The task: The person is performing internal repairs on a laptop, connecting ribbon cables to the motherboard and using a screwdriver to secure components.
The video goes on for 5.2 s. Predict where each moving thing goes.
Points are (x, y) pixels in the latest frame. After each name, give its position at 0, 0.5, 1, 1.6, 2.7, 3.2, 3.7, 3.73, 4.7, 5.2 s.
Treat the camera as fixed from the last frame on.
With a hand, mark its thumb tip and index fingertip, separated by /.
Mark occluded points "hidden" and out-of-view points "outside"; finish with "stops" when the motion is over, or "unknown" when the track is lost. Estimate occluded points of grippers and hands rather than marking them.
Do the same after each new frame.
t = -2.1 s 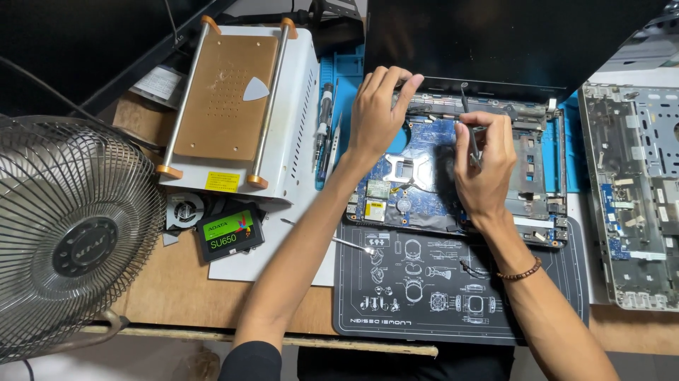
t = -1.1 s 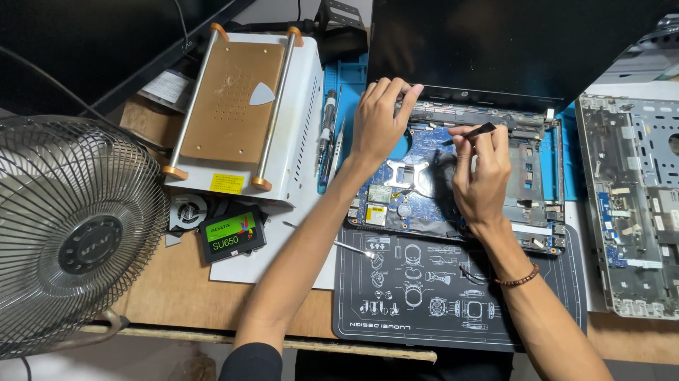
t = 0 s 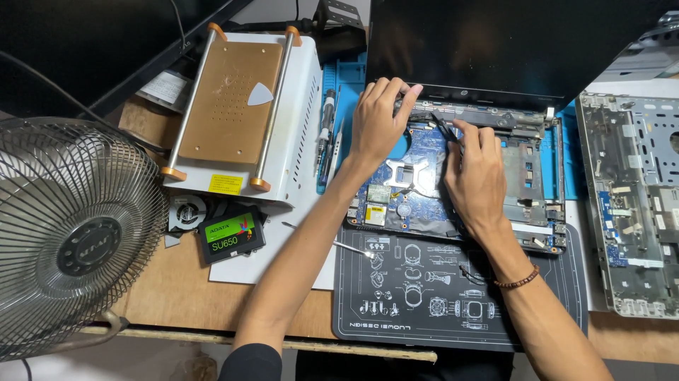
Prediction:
small black brush tool: (447, 133) (444, 138) (452, 147) stops
left hand: (421, 92)/(409, 98) (419, 92)/(409, 98) (420, 92)/(409, 98) (419, 91)/(408, 98) (420, 92)/(408, 98) (418, 92)/(408, 99) (417, 94)/(410, 99) (417, 94)/(410, 99) (348, 110)/(350, 106) (347, 115)/(346, 99)
right hand: (456, 146)/(455, 125) (441, 144)/(444, 131) (367, 262)/(376, 246) (372, 257)/(370, 241) (372, 260)/(376, 244) (374, 259)/(376, 240) (370, 256)/(373, 239) (370, 257)/(373, 239) (367, 258)/(366, 234) (367, 257)/(368, 234)

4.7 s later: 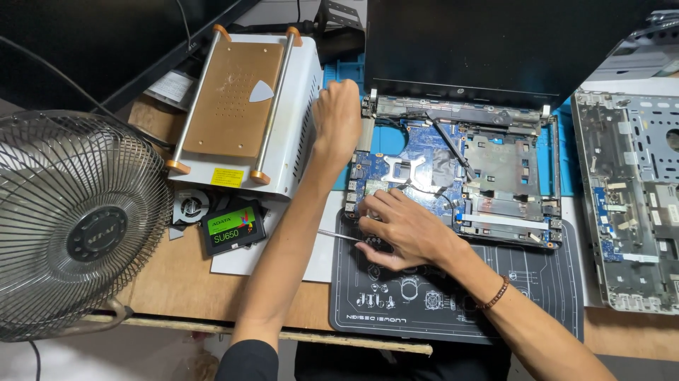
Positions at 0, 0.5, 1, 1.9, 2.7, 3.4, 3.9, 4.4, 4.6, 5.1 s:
black screwdriver with blue cap: hidden hidden hidden hidden hidden (390, 131) (390, 126) (398, 116) stops
left hand: (348, 108)/(349, 104) (346, 114)/(346, 98) (349, 115)/(349, 99) (346, 112)/(344, 99) (344, 106)/(346, 96) (402, 109)/(410, 99) (396, 95)/(402, 92) (396, 84)/(408, 86) (399, 84)/(409, 87) (406, 86)/(405, 91)
right hand: (364, 251)/(364, 229) (364, 251)/(365, 229) (363, 250)/(364, 230) (363, 249)/(363, 229) (361, 237)/(367, 226) (370, 196)/(364, 183) (373, 193)/(375, 179) (398, 187)/(396, 175) (402, 188)/(399, 177) (392, 187)/(392, 176)

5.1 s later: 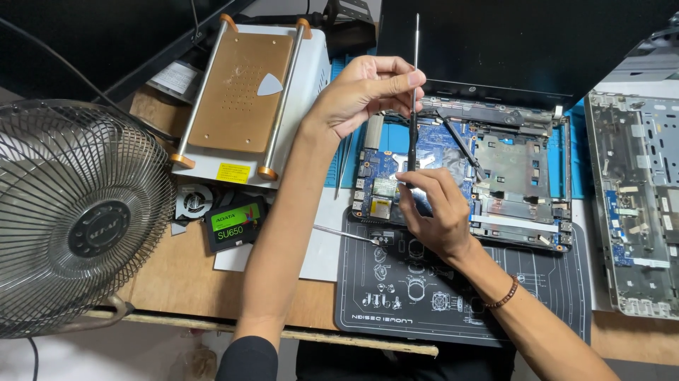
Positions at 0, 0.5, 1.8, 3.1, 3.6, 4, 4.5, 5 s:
black screwdriver with blue cap: (414, 114) (414, 114) (416, 117) (414, 127) (414, 128) (415, 128) (412, 132) (408, 138)
left hand: (423, 83)/(421, 89) (425, 83)/(420, 89) (430, 90)/(424, 96) (434, 102)/(427, 107) (434, 102)/(426, 109) (433, 102)/(426, 110) (431, 99)/(423, 109) (430, 99)/(420, 108)

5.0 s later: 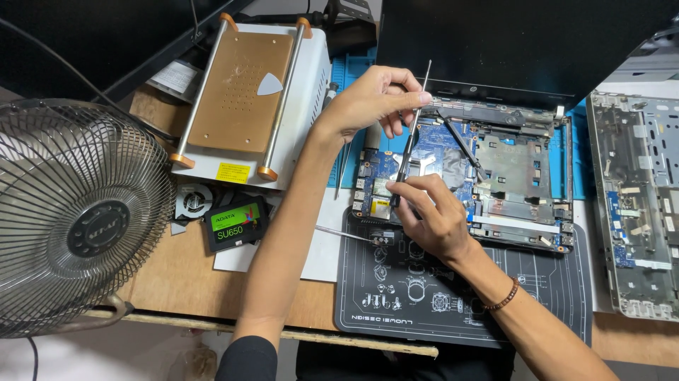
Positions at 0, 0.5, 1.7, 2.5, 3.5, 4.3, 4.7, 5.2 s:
black screwdriver with blue cap: (410, 138) (405, 148) (414, 164) (387, 160) (382, 170) (379, 165) (386, 164) (384, 163)
left hand: (431, 99)/(421, 108) (429, 94)/(420, 101) (423, 90)/(408, 107) (403, 88)/(382, 104) (376, 163)/(387, 171) (379, 174)/(384, 173) (388, 181)/(392, 173) (386, 176)/(391, 171)
right hand: (404, 191)/(395, 184) (398, 202)/(387, 197) (416, 213)/(419, 206) (391, 149)/(401, 132) (385, 174)/(386, 158) (380, 174)/(396, 160) (376, 178)/(367, 166) (383, 182)/(370, 155)

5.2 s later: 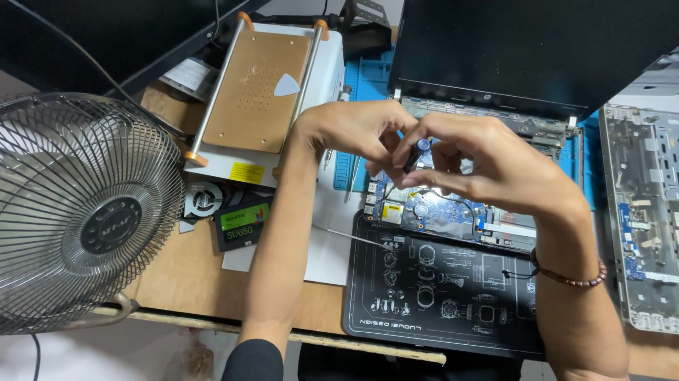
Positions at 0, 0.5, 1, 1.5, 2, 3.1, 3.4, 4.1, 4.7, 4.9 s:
left hand: (405, 182)/(411, 177) (407, 189)/(403, 181) (405, 188)/(399, 175) (405, 187)/(396, 168) (402, 183)/(386, 165) (404, 180)/(394, 173) (405, 182)/(399, 174) (403, 183)/(385, 163) (403, 181)/(400, 173) (404, 183)/(394, 171)
right hand: (407, 189)/(394, 161) (406, 184)/(394, 160) (408, 178)/(396, 159) (402, 177)/(393, 155) (407, 176)/(394, 156) (410, 168)/(399, 153) (414, 165)/(400, 152) (406, 170)/(396, 154) (415, 164)/(399, 150) (403, 177)/(394, 158)

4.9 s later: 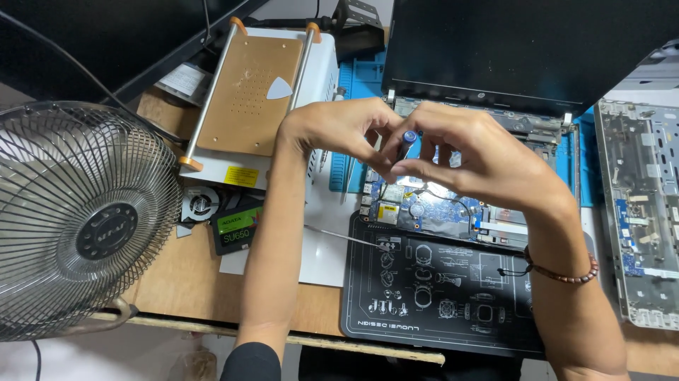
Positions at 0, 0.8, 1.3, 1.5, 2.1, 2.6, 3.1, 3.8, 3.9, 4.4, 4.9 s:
black screwdriver with blue cap: (397, 165) (406, 157) (479, 91) (479, 89) (486, 76) (469, 89) (461, 97) (394, 130) (392, 131) (389, 133) (386, 133)
left hand: (396, 182)/(386, 170) (395, 183)/(405, 161) (401, 155)/(406, 150) (405, 150)/(402, 149) (411, 119)/(405, 121) (438, 114)/(432, 116) (438, 119)/(433, 121) (400, 152)/(402, 149) (397, 151)/(399, 149) (395, 153)/(392, 152) (390, 151)/(394, 152)
right hand: (393, 177)/(384, 158) (413, 155)/(401, 135) (504, 60)/(522, 43) (504, 60)/(524, 39) (516, 34)/(545, 29) (482, 54)/(518, 48) (465, 66)/(505, 59) (395, 129)/(403, 111) (390, 131)/(401, 115) (385, 136)/(405, 115) (381, 135)/(402, 122)

